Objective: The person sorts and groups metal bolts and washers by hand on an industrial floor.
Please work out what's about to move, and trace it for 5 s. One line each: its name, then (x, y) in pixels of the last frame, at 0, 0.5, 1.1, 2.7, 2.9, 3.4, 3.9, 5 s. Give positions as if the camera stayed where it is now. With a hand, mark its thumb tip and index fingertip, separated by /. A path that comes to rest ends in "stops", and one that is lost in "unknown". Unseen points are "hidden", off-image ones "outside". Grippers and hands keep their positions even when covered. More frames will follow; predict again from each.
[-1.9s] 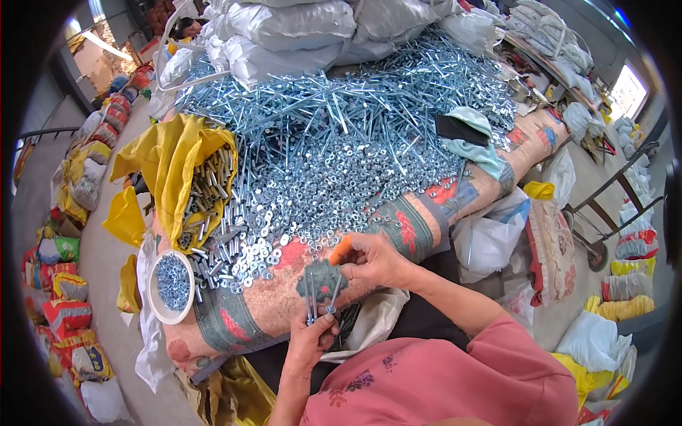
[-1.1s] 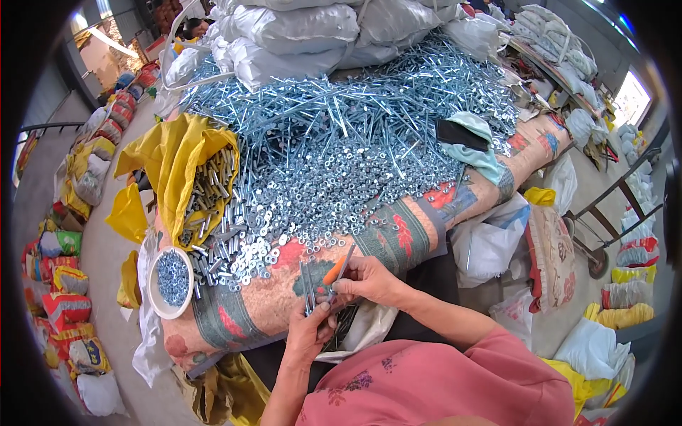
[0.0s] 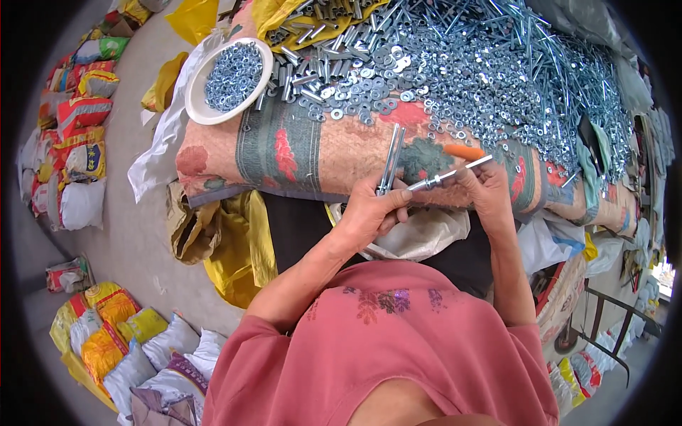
long silver bolt: (450, 174) (442, 160) (440, 160) hidden hidden hidden hidden hidden
long silver bolt: (395, 159) (389, 149) (385, 154) (368, 168) (386, 167) (382, 149) (401, 160) (409, 171)
long silver bolt: (389, 158) (382, 148) (379, 152) (360, 163) (380, 165) (362, 147) (374, 155) (382, 157)
left hand: (412, 193)/(407, 193) (403, 184)/(400, 183) (402, 189)/(401, 189) (385, 182)/(392, 168) (389, 188)/(400, 179) (377, 176)/(381, 177) (382, 183)/(385, 188) (391, 193)/(396, 196)
right hand: (456, 166)/(447, 150) (460, 166)/(448, 150) (447, 167)/(437, 157) (422, 126)/(420, 119) (430, 112)/(424, 103) (420, 111)/(420, 103) (426, 142)/(423, 137) (511, 139)/(514, 131)

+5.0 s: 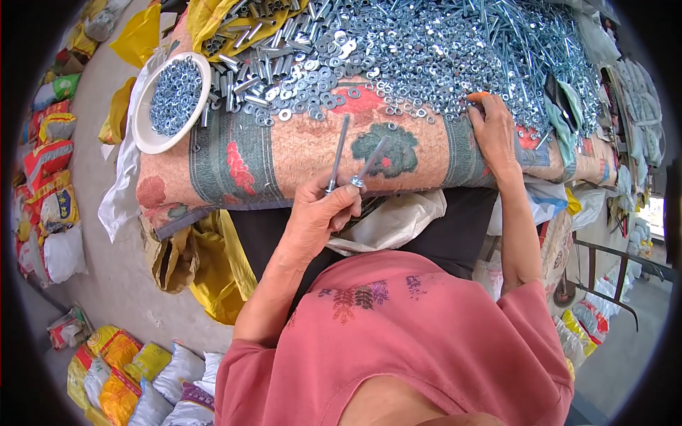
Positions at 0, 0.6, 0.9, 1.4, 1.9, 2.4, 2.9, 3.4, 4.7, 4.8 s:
long silver bolt: (370, 162) (384, 167) (381, 175) (393, 160) (373, 171) (400, 155) (392, 166) (399, 160) (418, 152) (411, 152)
long silver bolt: (339, 152) (355, 159) (354, 166) (344, 164) (344, 166) (349, 159) (340, 167) (359, 151) (378, 154) (366, 152)
left hand: (354, 189)/(361, 191) (365, 190)/(369, 190) (362, 198)/(364, 202) (352, 192)/(360, 187) (360, 182)/(364, 178) (361, 184)/(363, 177) (355, 194)/(358, 187) (369, 185)/(368, 191) (379, 191)/(373, 193) (374, 189)/(367, 192)
right hand: (476, 108)/(477, 100) (409, 150)/(407, 128) (403, 157)/(401, 132) (407, 151)/(407, 127) (388, 157)/(385, 148) (388, 164)/(385, 154) (393, 170)/(385, 137) (436, 167)/(426, 141) (408, 166)/(396, 156) (403, 171)/(396, 164)

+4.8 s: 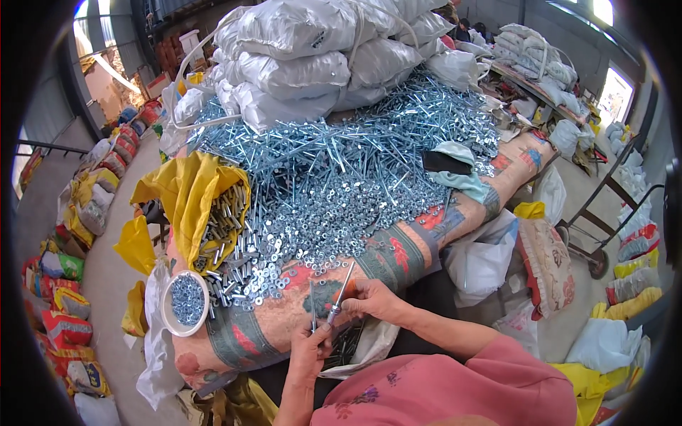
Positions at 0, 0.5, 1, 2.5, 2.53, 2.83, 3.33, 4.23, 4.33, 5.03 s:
long silver bolt: (341, 292) (353, 301) hidden hidden hidden hidden hidden hidden hidden hidden
long silver bolt: (313, 306) (326, 318) (284, 321) (311, 295) (311, 296) (308, 301) (311, 300) (316, 308) stops
left hand: (330, 326)/(328, 330) (332, 332)/(332, 333) (287, 332)/(296, 328) (305, 315)/(308, 313) (304, 314)/(305, 311) (300, 321)/(307, 315) (309, 320)/(317, 318) (314, 329)/(319, 325) stops
right hand: (339, 306)/(336, 304) (344, 313)/(338, 309) (298, 273)/(299, 266) (307, 306)/(304, 307) (306, 303)/(303, 304) (318, 268)/(314, 269) (314, 271)/(310, 270) (313, 284)/(307, 276) (313, 290)/(307, 282) (323, 291)/(316, 292)

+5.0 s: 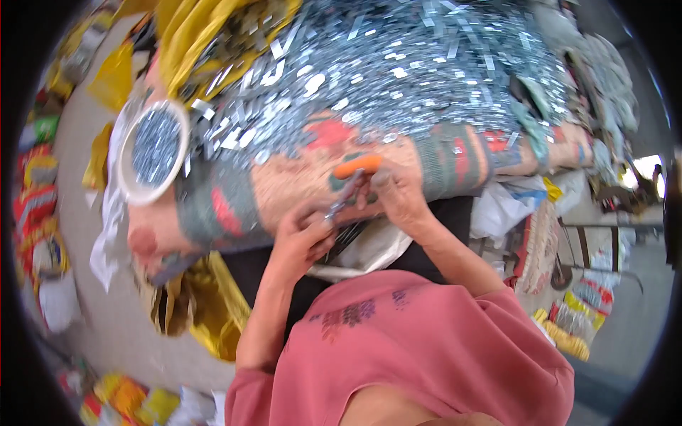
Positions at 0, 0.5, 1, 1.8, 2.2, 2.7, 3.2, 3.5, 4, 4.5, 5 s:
long silver bolt: (345, 196) (317, 186) (346, 190) (362, 186) (369, 170) (375, 177) (374, 175) (367, 176) (388, 180) (367, 177) (380, 174)
left hand: (328, 223)/(333, 213) (310, 207)/(314, 211) (333, 211)/(334, 215) (349, 210)/(349, 206) (348, 189)/(356, 192) (346, 199)/(344, 209) (343, 201)/(345, 214) (342, 206)/(347, 216) (356, 203)/(359, 218) (349, 202)/(355, 219) (356, 203)/(346, 211)
right hand: (370, 174)/(351, 169) (419, 129)/(421, 125) (421, 126)/(428, 121) (363, 190)/(356, 179) (361, 188)/(355, 175) (361, 189)/(356, 182) (362, 193)/(355, 183) (355, 193)/(346, 180) (395, 166)/(371, 164) (387, 174)/(365, 170) (362, 195)/(353, 192)

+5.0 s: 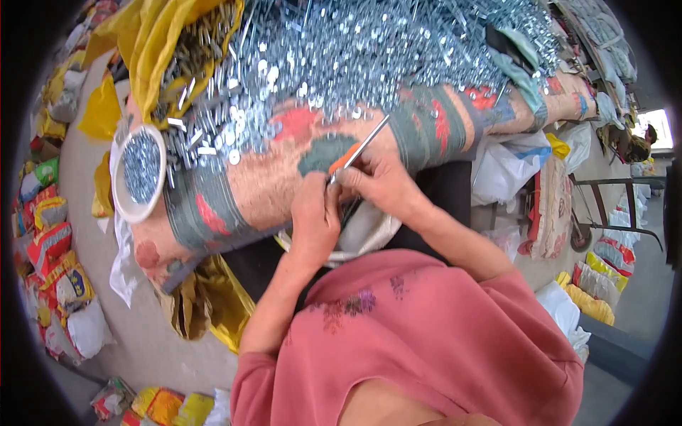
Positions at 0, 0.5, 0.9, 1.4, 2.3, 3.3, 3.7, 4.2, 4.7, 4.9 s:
left hand: (337, 182)/(330, 191) (336, 227)/(330, 211) (320, 203)/(320, 194) (303, 177)/(306, 170) (295, 182)/(296, 175) (301, 187)/(303, 179) (297, 185)/(298, 177) (302, 183)/(304, 174) (303, 178)/(304, 171) (317, 169)/(316, 158)
right hand: (344, 172)/(335, 170) (496, 86)/(508, 84) (505, 82)/(498, 77) (467, 43)/(461, 36) (464, 39)/(465, 36) (436, 27)/(454, 20) (441, 26)/(443, 25) (451, 31)/(454, 32) (457, 40)/(463, 44) (451, 33)/(454, 35)

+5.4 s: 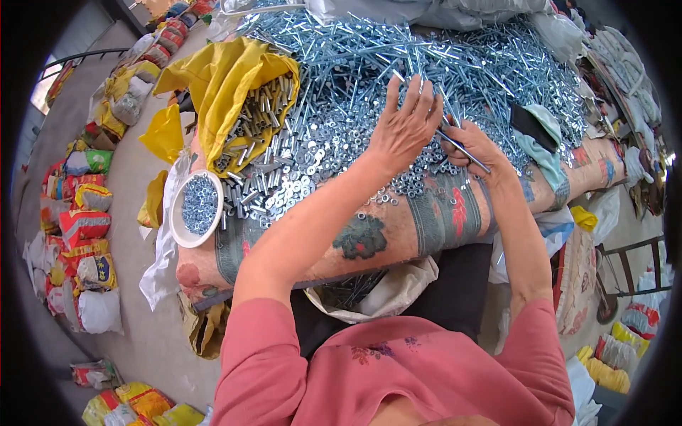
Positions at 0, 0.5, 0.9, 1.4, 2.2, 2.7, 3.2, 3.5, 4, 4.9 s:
bunch of long silver bolts: (460, 145) (467, 111) (402, 132) (330, 171) (332, 183) (317, 198) (323, 201) (316, 196) (343, 174) (351, 195)
left hand: (424, 120)/(435, 98) (392, 96)/(390, 93) (375, 143)/(363, 141) (334, 191)/(321, 182) (330, 205)/(312, 177) (302, 212)/(294, 197) (285, 208)/(271, 191) (236, 200)/(236, 199) (331, 210)/(330, 207) (290, 201)/(285, 184)
right hand: (443, 126)/(443, 130) (460, 94)/(451, 97) (390, 122)/(388, 127) (310, 174)/(318, 166) (319, 168)/(322, 175) (307, 205)/(313, 203) (305, 211)/(310, 208) (303, 208)/(313, 209) (338, 169)/(329, 177) (335, 218)/(332, 204)

